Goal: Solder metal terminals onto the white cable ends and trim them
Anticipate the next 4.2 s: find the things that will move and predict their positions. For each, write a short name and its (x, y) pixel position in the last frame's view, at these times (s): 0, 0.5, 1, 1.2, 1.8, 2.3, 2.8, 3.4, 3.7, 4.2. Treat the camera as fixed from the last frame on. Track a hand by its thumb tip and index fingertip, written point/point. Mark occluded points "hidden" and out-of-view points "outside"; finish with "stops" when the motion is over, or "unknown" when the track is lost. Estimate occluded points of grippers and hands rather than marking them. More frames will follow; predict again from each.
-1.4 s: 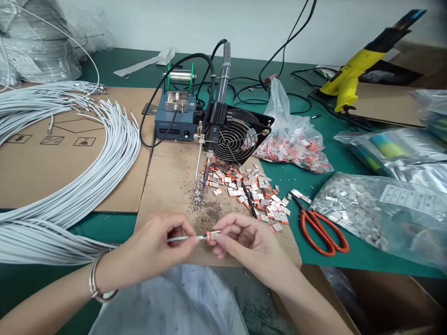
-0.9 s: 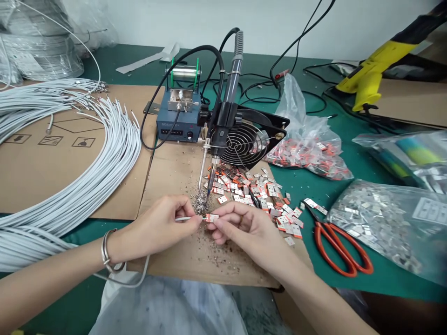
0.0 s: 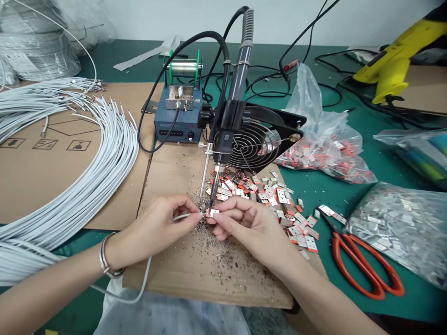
white cable: (182, 217) (182, 215) (183, 215) (183, 215) (183, 215) (183, 218) (216, 302) outside outside outside
metal terminal with orange end: (212, 213) (213, 211) (214, 210) (215, 210) (215, 211) (215, 213) (237, 298) outside outside hidden
left hand: (201, 215)/(198, 221) (202, 214)/(197, 220) (203, 214)/(198, 220) (203, 214)/(197, 221) (204, 214)/(198, 221) (202, 219)/(198, 225) (228, 331)/(213, 313) outside outside unknown
right hand: (211, 214)/(212, 212) (212, 213)/(214, 209) (213, 212)/(214, 208) (213, 212)/(214, 208) (215, 213)/(216, 208) (215, 217)/(214, 212) (238, 297)/(232, 287) outside outside unknown

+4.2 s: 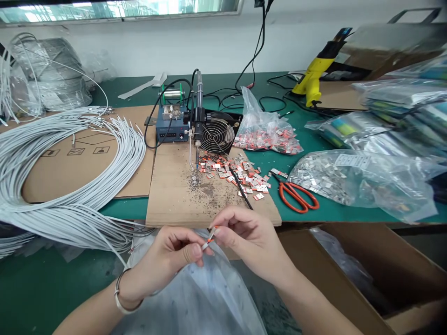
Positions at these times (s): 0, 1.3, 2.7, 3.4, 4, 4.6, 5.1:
white cable: (204, 248) (204, 244) (205, 241) (193, 262) (205, 243) (209, 244) (209, 240)
right hand: (209, 228)/(211, 231) (205, 229)/(208, 236) (210, 236)/(209, 244) (207, 240)/(208, 245) (213, 234)/(205, 225) (217, 230)/(212, 233) unknown

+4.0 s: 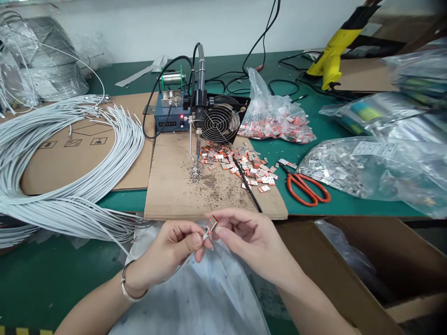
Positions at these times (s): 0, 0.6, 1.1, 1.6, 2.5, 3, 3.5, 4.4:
white cable: (204, 238) (208, 239) (209, 234) (203, 225) (171, 194) (171, 194) (171, 193) (185, 195)
metal terminal with orange end: (212, 225) (216, 227) (217, 222) (210, 216) (202, 166) stops
left hand: (207, 233)/(209, 250) (210, 238)/(214, 249) (209, 234)/(215, 244) (203, 222)/(206, 235) (194, 169)/(195, 178) (194, 169)/(196, 177) (193, 168)/(195, 175) (197, 171)/(194, 179)
right hand: (212, 229)/(204, 219) (217, 225)/(212, 227) unknown

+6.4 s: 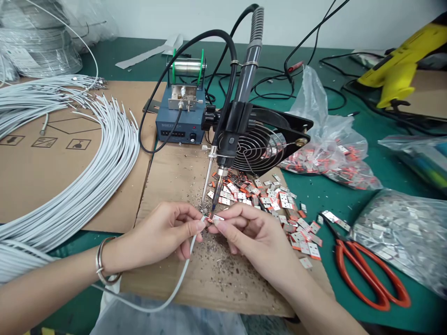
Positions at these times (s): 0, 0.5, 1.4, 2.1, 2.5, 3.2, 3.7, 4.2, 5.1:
white cable: (187, 262) (184, 263) (184, 262) (189, 264) (189, 264) (189, 267) (189, 265) (189, 265) (160, 266)
left hand: (208, 223)/(203, 230) (207, 223)/(202, 234) (208, 222)/(204, 233) (210, 220)/(204, 236) (214, 221)/(205, 234) (212, 222)/(206, 230) (211, 221)/(205, 229) (210, 221)/(205, 229) (173, 224)/(166, 230)

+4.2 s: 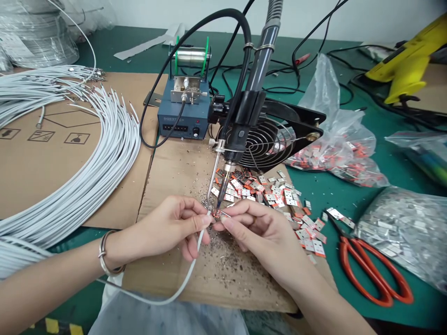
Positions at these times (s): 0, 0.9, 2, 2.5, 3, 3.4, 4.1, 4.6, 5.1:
white cable: (193, 262) (163, 264) (156, 265) (154, 275) outside outside outside outside outside
metal terminal with orange end: (222, 215) (222, 217) (225, 219) (232, 241) (236, 237) stops
orange-handled scissors: (365, 262) (365, 262) (365, 262) (365, 262) (374, 274) (380, 282) outside outside outside
left hand: (215, 218)/(209, 226) (177, 221)/(169, 227) (163, 229)/(157, 234) (165, 239)/(155, 245) outside outside outside outside outside
right hand: (220, 219)/(223, 218) (218, 220)/(223, 220) (220, 221)/(226, 224) (228, 240)/(226, 242) unknown

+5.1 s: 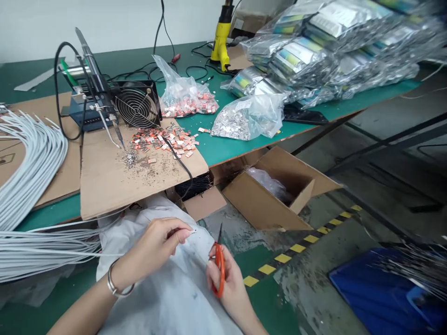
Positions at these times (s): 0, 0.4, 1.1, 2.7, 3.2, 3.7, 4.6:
white cable: (191, 233) (162, 233) (121, 226) hidden hidden (103, 265) (92, 256)
orange-handled scissors: (219, 263) (181, 233) hidden hidden hidden (128, 281) (142, 258)
left hand: (190, 231)/(193, 240) (162, 233)/(163, 240) (117, 227)/(127, 230) unknown
right hand: (205, 257)/(207, 260) (162, 236)/(163, 232) unknown

